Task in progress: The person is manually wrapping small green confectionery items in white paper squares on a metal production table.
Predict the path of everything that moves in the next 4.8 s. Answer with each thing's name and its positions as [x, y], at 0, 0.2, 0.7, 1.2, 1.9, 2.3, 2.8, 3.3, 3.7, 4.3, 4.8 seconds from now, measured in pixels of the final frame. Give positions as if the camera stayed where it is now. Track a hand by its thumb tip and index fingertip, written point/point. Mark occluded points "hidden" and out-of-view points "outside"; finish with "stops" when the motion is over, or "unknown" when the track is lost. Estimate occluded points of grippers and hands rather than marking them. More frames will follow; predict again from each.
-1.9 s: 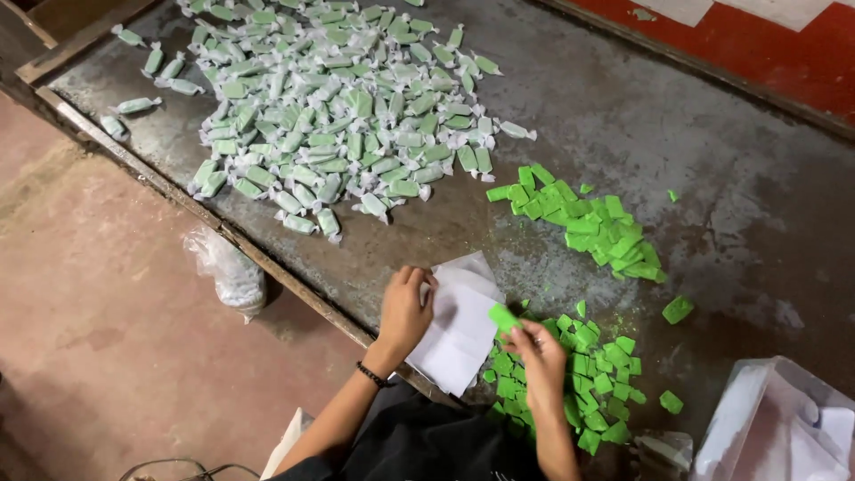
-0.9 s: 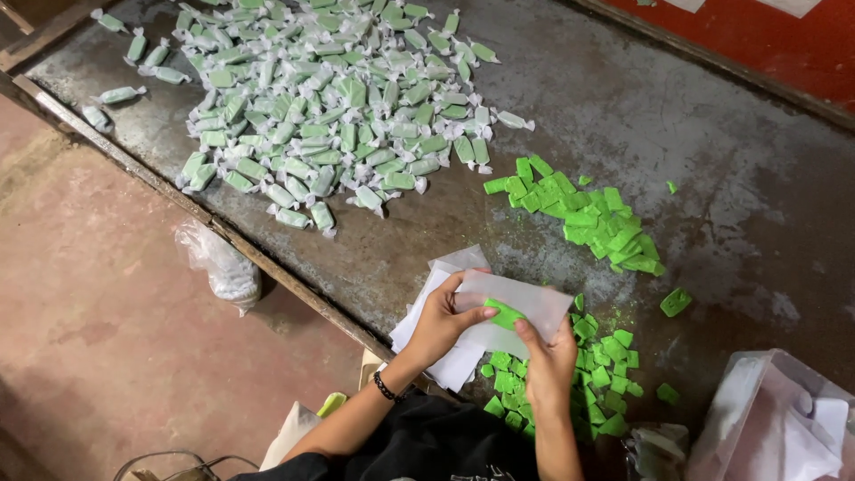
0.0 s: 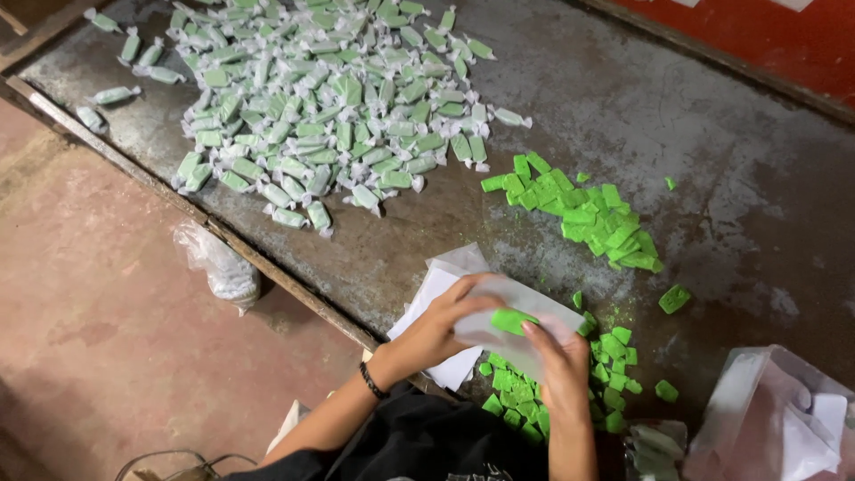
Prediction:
green rectangular candy: [513, 322] [514, 321] [515, 324] [519, 327] [521, 344] [519, 346] [514, 331] [511, 339] [440, 210] hidden hidden
white paper wrapper: [518, 325] [526, 325] [516, 322] [526, 314] [521, 341] [519, 346] [513, 331] [511, 339] [440, 210] hidden hidden
green rectangular candy: [673, 298] [673, 298] [673, 298] [673, 298] [673, 298] [673, 298] [673, 298] [673, 298] [673, 298] [630, 306] [494, 315]
white paper wrapper: hidden hidden hidden hidden hidden hidden hidden hidden [458, 320] [442, 293] [485, 310]
left hand: [494, 333]/[505, 309] [505, 321]/[494, 318] [503, 311]/[486, 311] [502, 329]/[478, 243] [514, 334]/[515, 331] [520, 363]/[517, 339] [502, 338]/[513, 312] [496, 339]/[480, 342] [432, 277]/[412, 235] [418, 280]/[394, 263] [484, 312]/[469, 286]
right hand: [527, 326]/[528, 307] [518, 332]/[511, 309] [539, 332]/[539, 334] [531, 337]/[588, 291] [534, 340]/[535, 336] [538, 340]/[537, 336] [538, 335]/[535, 322] [530, 341]/[539, 340] [575, 305]/[578, 301] [627, 319]/[630, 313] [504, 320]/[508, 309]

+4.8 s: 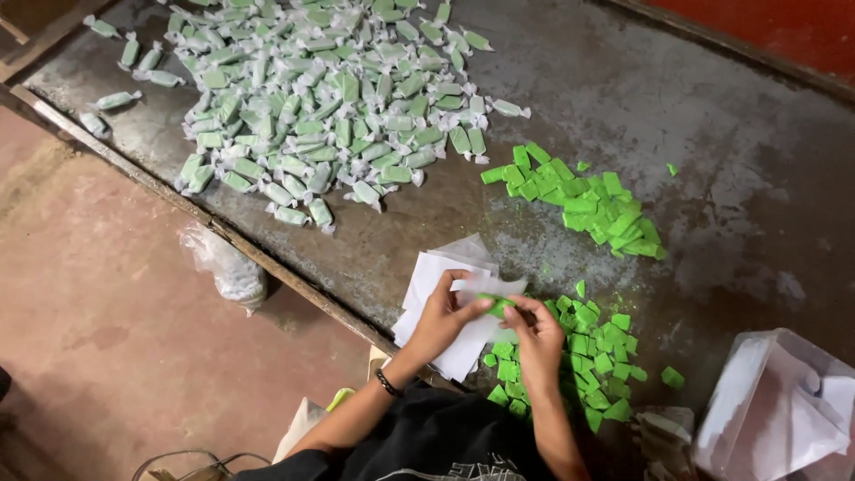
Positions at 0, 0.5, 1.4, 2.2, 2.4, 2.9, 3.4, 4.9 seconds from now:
white paper wrapper: [489, 302] [503, 310] [509, 313] [504, 318] [505, 318] [506, 321] [514, 316] [512, 306]
left hand: [488, 304]/[472, 278] [493, 308]/[485, 279] [445, 291]/[449, 247] [489, 315]/[489, 278] [489, 316]/[489, 277] [489, 319]/[491, 280] [451, 286]/[451, 254] [497, 309]/[480, 311]
right hand: [508, 311]/[512, 300] [508, 310]/[511, 313] [519, 323]/[522, 309] [508, 329]/[512, 309] [508, 333]/[513, 310] [512, 329]/[518, 310] [521, 327]/[527, 309] [510, 322]/[553, 284]

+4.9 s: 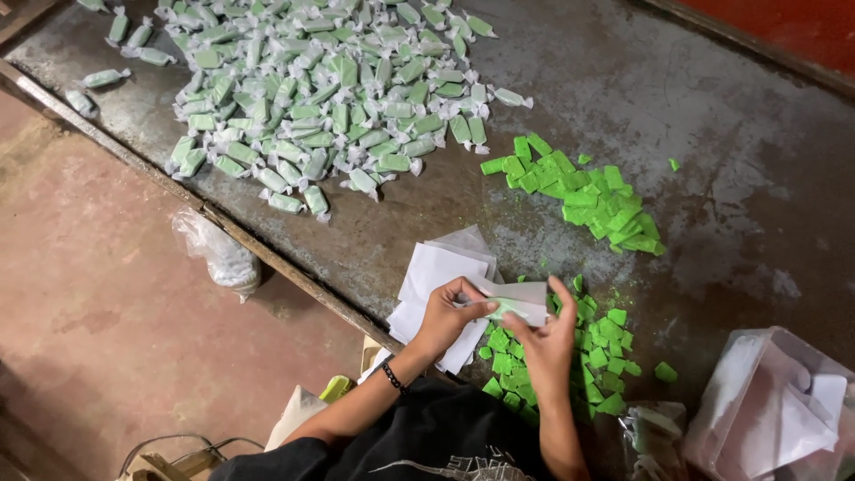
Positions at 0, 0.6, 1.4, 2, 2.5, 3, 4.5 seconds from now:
green rectangular candy: [502, 309] [527, 302] [513, 307] [515, 310] [511, 323] [502, 310] [508, 311]
white paper wrapper: [510, 302] [534, 290] [516, 293] [517, 300] [515, 316] [516, 310] [508, 311]
left hand: [495, 304]/[478, 306] [468, 293]/[456, 277] [504, 303]/[478, 242] [506, 315]/[516, 297] [499, 311]/[508, 309] [485, 301]/[498, 295] [505, 319]/[504, 309]
right hand: [508, 317]/[553, 280] [543, 310]/[578, 277] [527, 317]/[554, 280] [527, 320]/[554, 273] [525, 324]/[526, 288] [552, 324]/[568, 276] [521, 323]/[524, 305]

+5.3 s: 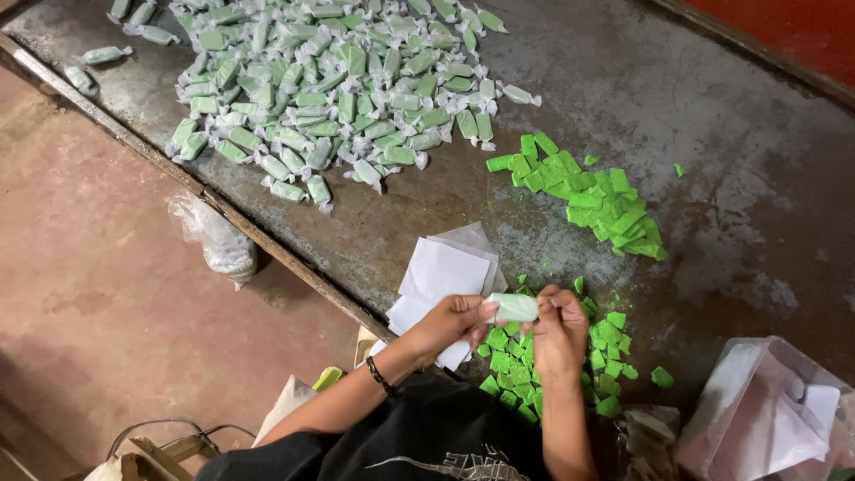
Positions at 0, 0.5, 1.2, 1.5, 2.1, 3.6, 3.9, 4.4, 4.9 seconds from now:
green rectangular candy: [513, 307] [512, 313] [378, 215] [208, 155] stops
white paper wrapper: [513, 307] [512, 313] [378, 215] [208, 155] stops
green rectangular candy: hidden hidden hidden hidden [541, 279] [499, 295] [500, 297] [504, 299] [518, 301]
white paper wrapper: hidden hidden [450, 300] [450, 300] [450, 276] [495, 296] [494, 297] [507, 302] [519, 299]
left hand: [498, 305]/[495, 327] [500, 330]/[489, 319] [431, 274]/[427, 245] [426, 273]/[407, 271] [406, 266]/[403, 266] [488, 291]/[477, 269] [492, 293]/[484, 270] [492, 296]/[489, 281] [440, 281]/[426, 226]
right hand: [543, 298]/[550, 305] [530, 296]/[534, 304] [570, 282]/[568, 281] [623, 243]/[643, 223] [577, 276]/[579, 271] [514, 301]/[547, 273] [511, 308]/[519, 285] [512, 309]/[514, 306] [528, 315]/[532, 310]

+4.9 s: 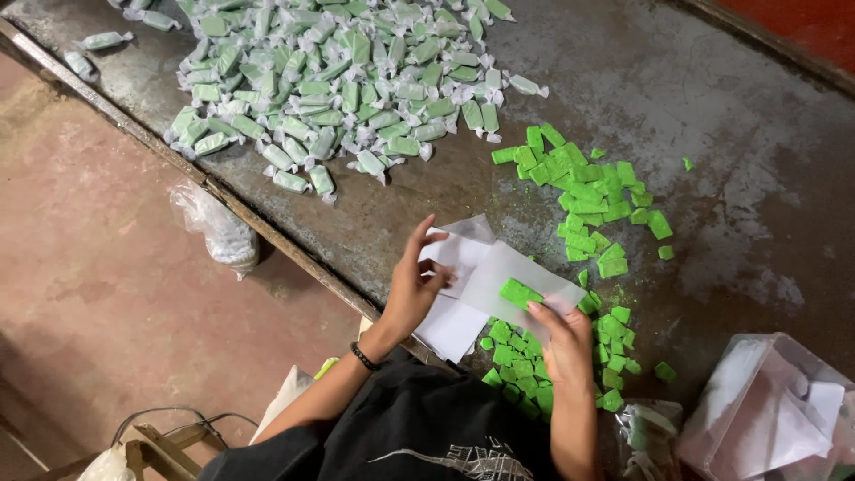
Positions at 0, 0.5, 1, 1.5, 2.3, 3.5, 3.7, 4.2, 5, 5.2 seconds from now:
green rectangular candy: [521, 294] [506, 309] [507, 308] [510, 315] [511, 329] [510, 319] [513, 331] [386, 54] hidden hidden
white paper wrapper: [522, 291] [518, 309] [510, 303] [510, 302] [511, 326] [510, 319] [513, 331] [386, 54] hidden hidden
green rectangular candy: [613, 267] [613, 267] [613, 267] [613, 267] [613, 267] [613, 267] [613, 267] [607, 263] [497, 294] [499, 297]
white paper wrapper: hidden hidden hidden hidden hidden [454, 276] [454, 276] [454, 276] [481, 266] [497, 292]
left hand: [443, 272]/[430, 217] [507, 309]/[499, 302] [498, 301]/[484, 301] [508, 320]/[485, 261] [507, 347]/[503, 322] [493, 311]/[484, 329] [503, 349]/[490, 340] [432, 265]/[412, 253] [470, 278]/[472, 279] [488, 298]/[478, 262]
right hand: [531, 308]/[536, 303] [520, 319]/[519, 300] [523, 311]/[529, 325] [511, 321]/[551, 273] [526, 321]/[527, 320] [537, 318]/[543, 317] [527, 312]/[535, 311] [584, 277]/[588, 269] [512, 299]/[517, 292] [508, 300]/[516, 290]

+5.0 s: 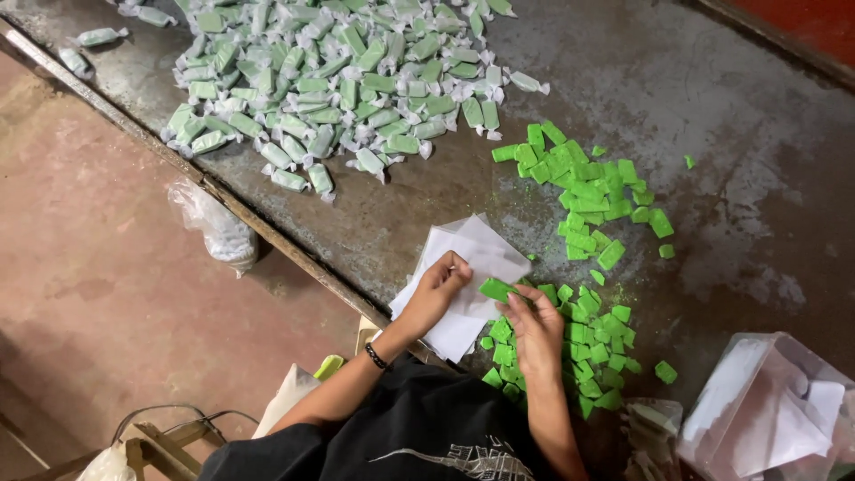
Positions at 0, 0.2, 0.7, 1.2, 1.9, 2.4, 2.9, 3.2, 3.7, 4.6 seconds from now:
green rectangular candy: [497, 290] [499, 293] [497, 295] [505, 295] [504, 311] [505, 314] [507, 311] [510, 312] [492, 228] hidden
white paper wrapper: [481, 262] [497, 288] [503, 295] [508, 295] [508, 300] [505, 314] [506, 311] [510, 312] [492, 228] hidden
green rectangular candy: [611, 254] [611, 254] [611, 254] [611, 254] [611, 254] [611, 254] [611, 254] [611, 254] [611, 254] [624, 280]
left hand: [469, 274]/[471, 275] [488, 294]/[477, 258] [487, 295]/[480, 249] [440, 254]/[428, 215] [504, 298]/[491, 271] [499, 331]/[500, 306] [495, 324]/[507, 298] [499, 298]/[481, 323] [446, 263]/[451, 247] [451, 243]/[440, 242]
right hand: [512, 295]/[516, 287] [508, 295]/[516, 285] [514, 303]/[514, 291] [522, 303]/[524, 296] [505, 329]/[517, 283] [524, 320]/[524, 310] [532, 304]/[534, 308] [539, 309]/[541, 312] [558, 269]/[557, 273] [613, 280]/[622, 274]

